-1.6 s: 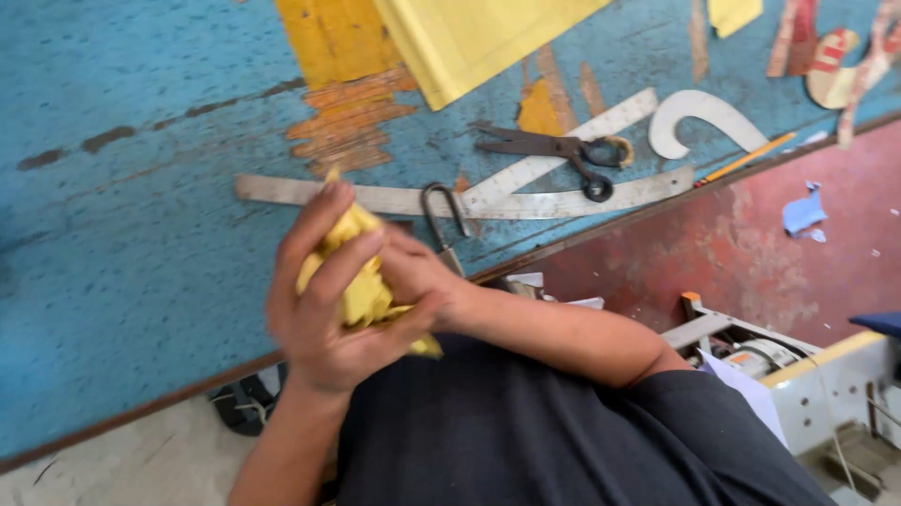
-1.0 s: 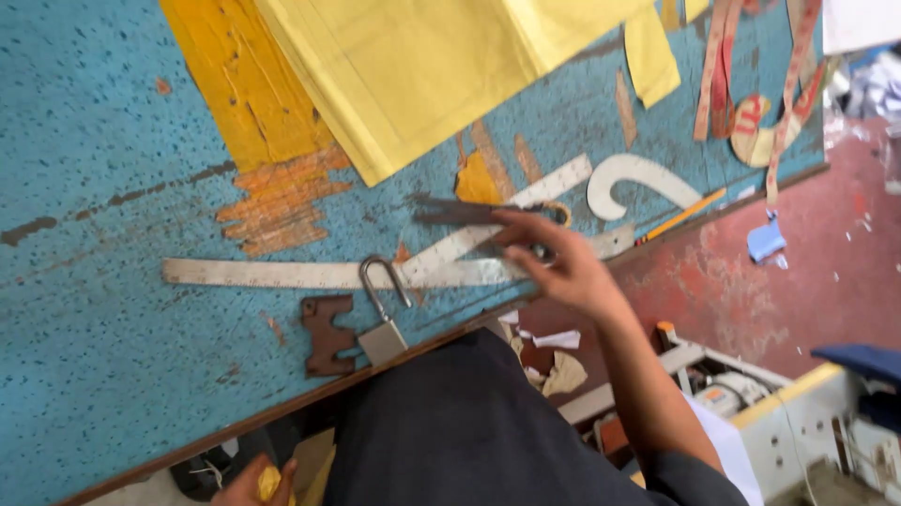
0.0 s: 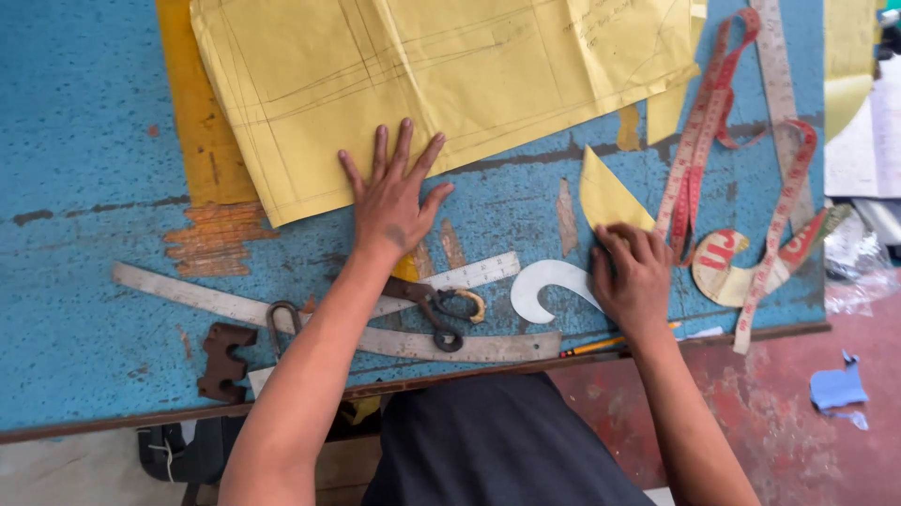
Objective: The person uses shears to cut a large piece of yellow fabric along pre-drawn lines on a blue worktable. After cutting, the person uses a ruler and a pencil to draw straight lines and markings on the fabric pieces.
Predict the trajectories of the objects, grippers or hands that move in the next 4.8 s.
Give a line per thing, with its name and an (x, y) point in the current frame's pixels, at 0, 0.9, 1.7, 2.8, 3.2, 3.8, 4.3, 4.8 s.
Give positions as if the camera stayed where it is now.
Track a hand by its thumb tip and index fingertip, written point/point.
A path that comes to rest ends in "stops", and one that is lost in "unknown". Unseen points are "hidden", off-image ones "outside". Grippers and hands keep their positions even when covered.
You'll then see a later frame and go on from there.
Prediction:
large yellow pattern piece with pencil lines: (429, 77) (382, 89) (508, 122) (507, 154) stops
leaf-shaped yellow scrap: (610, 200) (609, 214) (621, 229) stops
black tailor's shears: (425, 298) (425, 298) (425, 292) (525, 293) stops
left hand: (450, 183)/(440, 136) (577, 140)/(565, 78) (403, 155)/(369, 108) (451, 254)/(449, 259) (449, 255)/(448, 261) stops
right hand: (595, 247)/(596, 230) (599, 239)/(611, 223) (459, 313)/(458, 313) (555, 326)/(548, 320) stops

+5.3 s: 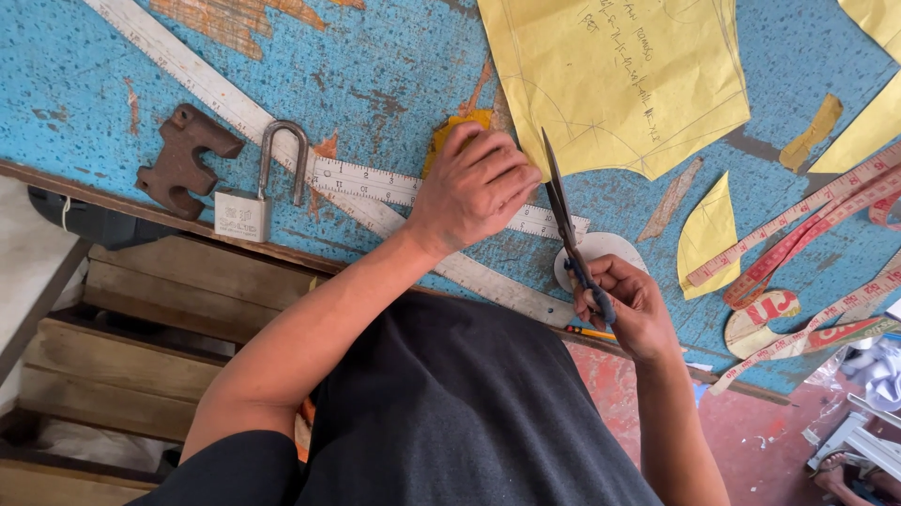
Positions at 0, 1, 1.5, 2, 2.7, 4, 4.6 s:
large yellow pattern piece with pencil lines: (617, 70) (616, 63) (625, 57) outside (344, 35) outside outside
black tailor's shears: (572, 243) (561, 210) (587, 240) (609, 262) (603, 222) (721, 217) (759, 235)
narrow yellow offcut strip: hidden hidden hidden (678, 105) (705, 106) (824, 107) hidden
left hand: (533, 170)/(526, 185) (539, 176)/(524, 190) (575, 142)/(569, 128) (597, 66)/outside (631, 88)/outside (616, 133)/(649, 28) (825, 96)/(787, 108)
right hand: (584, 293)/(576, 281) (568, 257)/(565, 246) (606, 291)/(598, 288) (612, 319)/(595, 309) (581, 265)/(581, 260) (678, 261)/(687, 255) (724, 234)/(772, 207)

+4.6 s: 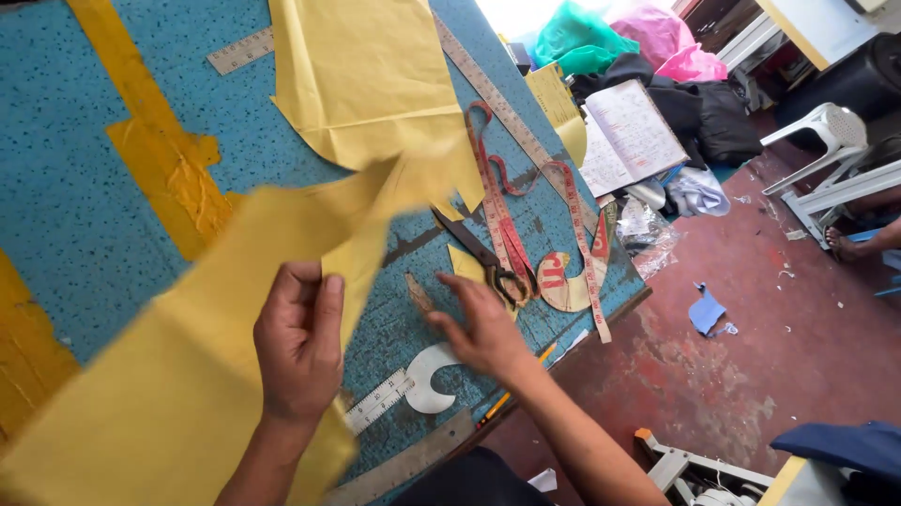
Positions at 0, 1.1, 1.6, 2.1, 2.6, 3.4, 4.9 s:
large yellow pattern piece with pencil lines: (211, 358) hidden (105, 358) stops
short straight metal ruler: (373, 406) (373, 406) (336, 449) (291, 306) (273, 320) (326, 274) (325, 269)
yellow pencil: (517, 384) (517, 384) (523, 388) (501, 386) (374, 332) (389, 310) (377, 309)
left hand: (323, 288)/(321, 302) outside (306, 472)/(281, 462) (304, 323)/(264, 285) (304, 340)/(269, 296) (341, 298)/(313, 251) (319, 296)/(318, 266)

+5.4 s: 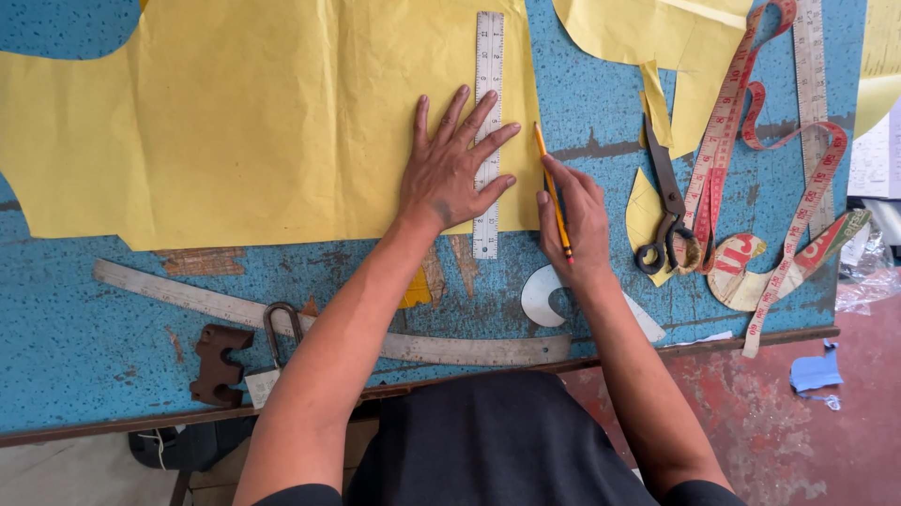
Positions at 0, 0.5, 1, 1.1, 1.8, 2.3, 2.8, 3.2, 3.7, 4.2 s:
short straight metal ruler: (487, 135) (488, 136) (514, 134) (517, 134) (520, 138) (522, 140) (525, 140) (519, 144) (449, 138) (466, 204)
yellow pencil: (553, 191) (558, 193) (566, 185) (565, 187) (561, 189) (566, 159) (622, 322) (550, 257) (542, 248) (592, 222)
left hand: (514, 178)/(517, 122) (513, 181)/(507, 107) (520, 194)/(519, 97) (525, 195)/(524, 97) (528, 196)/(526, 98) (525, 195)/(531, 97) (535, 194)/(528, 100) (513, 205)/(484, 141) (394, 191)/(386, 183) (410, 216)/(407, 209)
right hand: (543, 196)/(548, 161) (552, 192)/(550, 161) (562, 177)/(550, 154) (561, 179)/(550, 154) (556, 183)/(549, 154) (552, 141)/(553, 108) (606, 312)/(582, 278) (530, 261)/(538, 214) (517, 251)/(534, 207) (572, 229)/(586, 188)

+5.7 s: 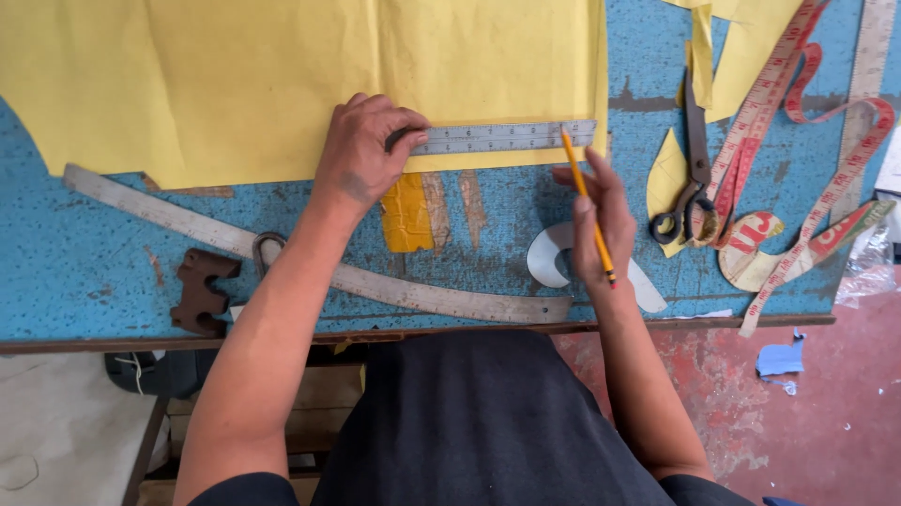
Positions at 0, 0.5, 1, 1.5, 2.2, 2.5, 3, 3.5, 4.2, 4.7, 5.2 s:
large yellow pattern piece with pencil lines: (310, 82) (310, 82) (310, 82) (310, 82) (342, 49) (292, 51) (316, 55) (391, 85) (199, 62) (287, 85) (287, 85)
short straight metal ruler: (486, 138) (476, 140) (471, 142) (458, 156) (358, 163) (358, 163) (358, 163) (358, 163) (358, 163) (426, 146) (442, 144)
yellow pencil: (588, 205) (537, 218) (537, 220) (533, 219) (516, 194) (511, 195) (508, 204) (504, 194) (515, 181) (512, 186) (465, 216)
left hand: (424, 135)/(427, 130) (426, 137)/(424, 125) (426, 139)/(424, 127) (429, 140)/(425, 128) (110, 95)/outside (98, 98)/(9, 41) (391, 172)/(400, 158) (411, 192)/(434, 175) outside (364, 142)/(351, 125) (379, 150)/(360, 125)
right hand: (585, 197)/(586, 152) (527, 209)/(521, 184) (525, 205)/(514, 184) (520, 202)/(512, 172) (509, 182)/(512, 148) (502, 181)/(510, 148) (494, 180)/(507, 150) (491, 178)/(502, 144) (510, 177)/(511, 144) (505, 178)/(506, 140) (448, 186)/(447, 160)

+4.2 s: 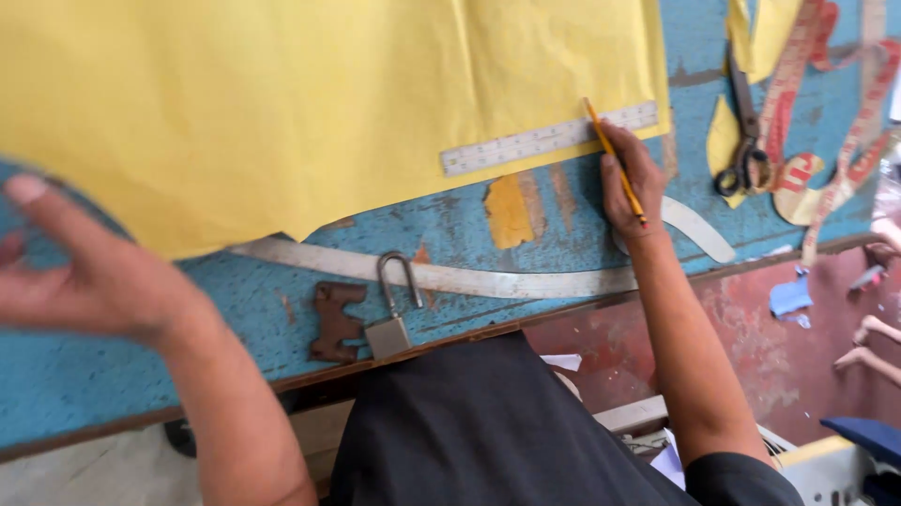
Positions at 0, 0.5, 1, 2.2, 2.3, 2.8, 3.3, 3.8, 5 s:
large yellow pattern piece with pencil lines: (324, 105) (374, 117) stops
short straight metal ruler: (552, 139) (550, 142) (554, 140) (548, 140) (548, 143) (548, 143) (547, 144) (568, 124) (564, 6)
yellow pencil: (615, 162) (614, 167) (586, 199) (560, 214) (560, 216) (529, 231) (536, 231) (588, 196) (612, 94)
left hand: (44, 183)/(9, 210) (471, 152)/(460, 139) (476, 159)/(461, 139) (477, 158)/(461, 142) (476, 158)/(460, 142) (476, 156)/(458, 142) (476, 156)/(458, 143) (479, 128)/(477, 120) (466, 23)/(479, 2)
right hand: (611, 159)/(605, 130) (608, 160)/(600, 127) (565, 175)/(561, 153) (539, 188)/(526, 189) (538, 191)/(528, 191) (506, 205)/(501, 197) (508, 202)/(499, 204) (569, 174)/(563, 148) (596, 77)/(596, 55)

